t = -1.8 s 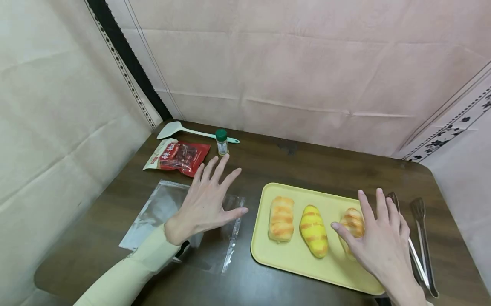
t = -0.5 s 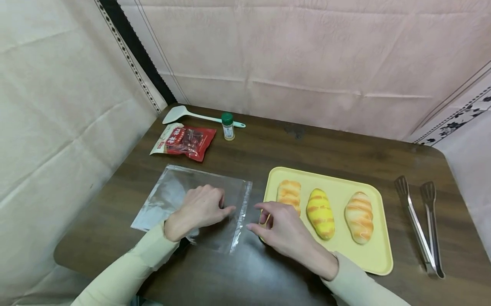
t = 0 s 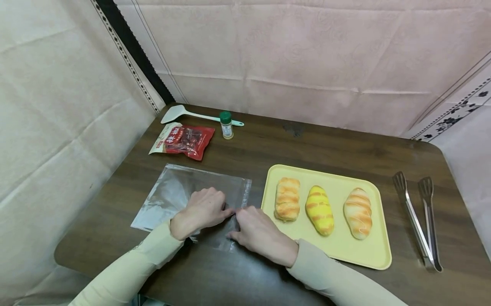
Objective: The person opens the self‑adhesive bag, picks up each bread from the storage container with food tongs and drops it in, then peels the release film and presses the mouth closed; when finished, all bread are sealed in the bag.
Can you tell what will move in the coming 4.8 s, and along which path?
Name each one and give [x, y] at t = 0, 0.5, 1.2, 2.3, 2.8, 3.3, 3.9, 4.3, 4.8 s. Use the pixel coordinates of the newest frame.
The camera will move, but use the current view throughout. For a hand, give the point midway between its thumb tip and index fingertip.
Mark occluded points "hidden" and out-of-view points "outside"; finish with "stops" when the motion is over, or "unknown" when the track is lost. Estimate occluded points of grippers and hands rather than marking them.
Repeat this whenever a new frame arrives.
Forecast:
left hand: [223, 212] [228, 210] [228, 212] [224, 200] [224, 205] [219, 203] [214, 203] [217, 208] [218, 207]
right hand: [231, 231] [230, 238] [232, 238] [235, 224] [234, 227] [233, 227] [236, 230] [239, 231] [244, 223]

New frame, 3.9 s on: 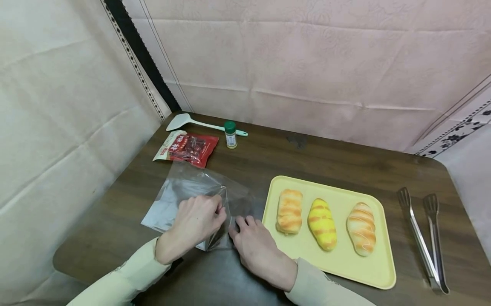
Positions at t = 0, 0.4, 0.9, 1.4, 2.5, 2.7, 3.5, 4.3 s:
right hand: [237, 239] [240, 241] [245, 232] [290, 229] [426, 233] [433, 234] [424, 246] [433, 246]

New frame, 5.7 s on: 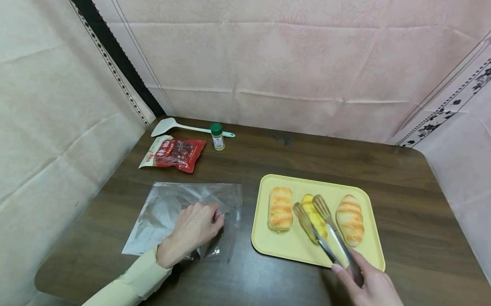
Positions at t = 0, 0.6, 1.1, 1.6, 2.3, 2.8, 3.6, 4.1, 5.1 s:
clear plastic self-adhesive bag: [186, 219] [186, 219] [187, 219] [187, 218] [187, 218] [188, 218] [194, 215] [195, 212] [200, 203]
metal food tongs: [331, 243] [303, 248] [300, 249] [302, 247] [303, 247] [303, 242] [308, 241] [291, 243] [265, 233]
rectangular golden bread: [280, 209] [280, 209] [280, 209] [279, 208] [278, 206] [277, 202] [277, 198] [252, 203] [225, 209]
left hand: [214, 219] [215, 219] [216, 219] [217, 218] [217, 218] [217, 216] [220, 211] [220, 208] [229, 209]
right hand: [336, 260] [306, 266] [306, 264] [313, 263] [308, 259] [313, 265] [317, 261] [302, 264] [279, 248]

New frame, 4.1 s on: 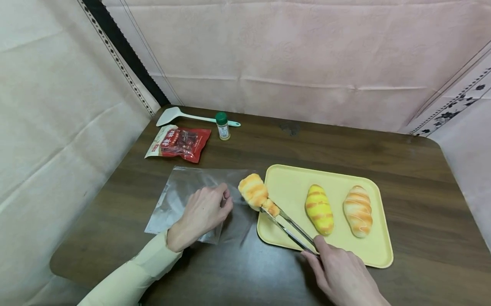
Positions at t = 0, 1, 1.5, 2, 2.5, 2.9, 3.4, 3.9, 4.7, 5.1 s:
clear plastic self-adhesive bag: [201, 204] [206, 195] [195, 191] [192, 191] [193, 189] [196, 191] [197, 196] stops
metal food tongs: [298, 235] [271, 226] [257, 211] [248, 207] [236, 195] [228, 195] [241, 205] [240, 199] [259, 210] [285, 224]
rectangular golden bread: [258, 196] [230, 201] [213, 189] [204, 188] [197, 179] [191, 177] [192, 182] stops
left hand: [226, 200] [235, 201] [239, 203] [226, 195] [236, 203] [236, 202] [226, 192] [230, 195] stops
right hand: [308, 257] [285, 241] [269, 224] [259, 220] [251, 207] [242, 206] [250, 217] [245, 211] [269, 224] [294, 242]

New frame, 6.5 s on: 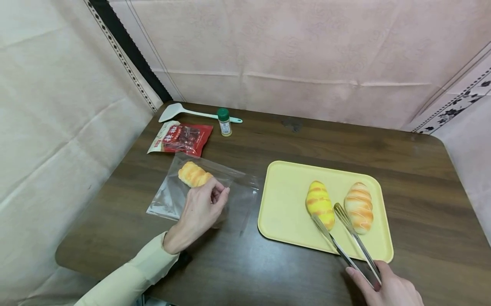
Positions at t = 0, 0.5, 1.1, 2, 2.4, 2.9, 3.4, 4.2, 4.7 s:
metal food tongs: [350, 247] [349, 242] [312, 236] [266, 214] [270, 216] [269, 214] [261, 205] [253, 198] [260, 202]
yellow striped bread: [320, 205] [320, 200] [276, 201] [223, 193] [226, 195] [228, 193] [220, 184] [212, 178] [218, 180]
right hand: [357, 269] [359, 267] [327, 261] [276, 228] [281, 231] [280, 228] [270, 220] [258, 211] [267, 216]

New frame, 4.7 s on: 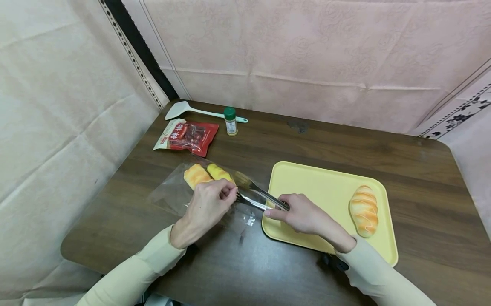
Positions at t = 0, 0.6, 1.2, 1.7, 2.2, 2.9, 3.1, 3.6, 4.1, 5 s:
metal food tongs: [265, 201] [291, 220] [338, 240] [377, 257] [394, 257] [389, 255] [388, 254] [389, 253] [390, 253] [326, 245]
pale oval bread with orange stripes: [364, 211] [364, 211] [364, 211] [364, 211] [364, 211] [364, 209] [365, 208] [366, 208] [365, 209] [283, 214]
right hand: [271, 215] [300, 240] [350, 267] [390, 279] [405, 284] [397, 280] [397, 279] [396, 277] [399, 275] [347, 270]

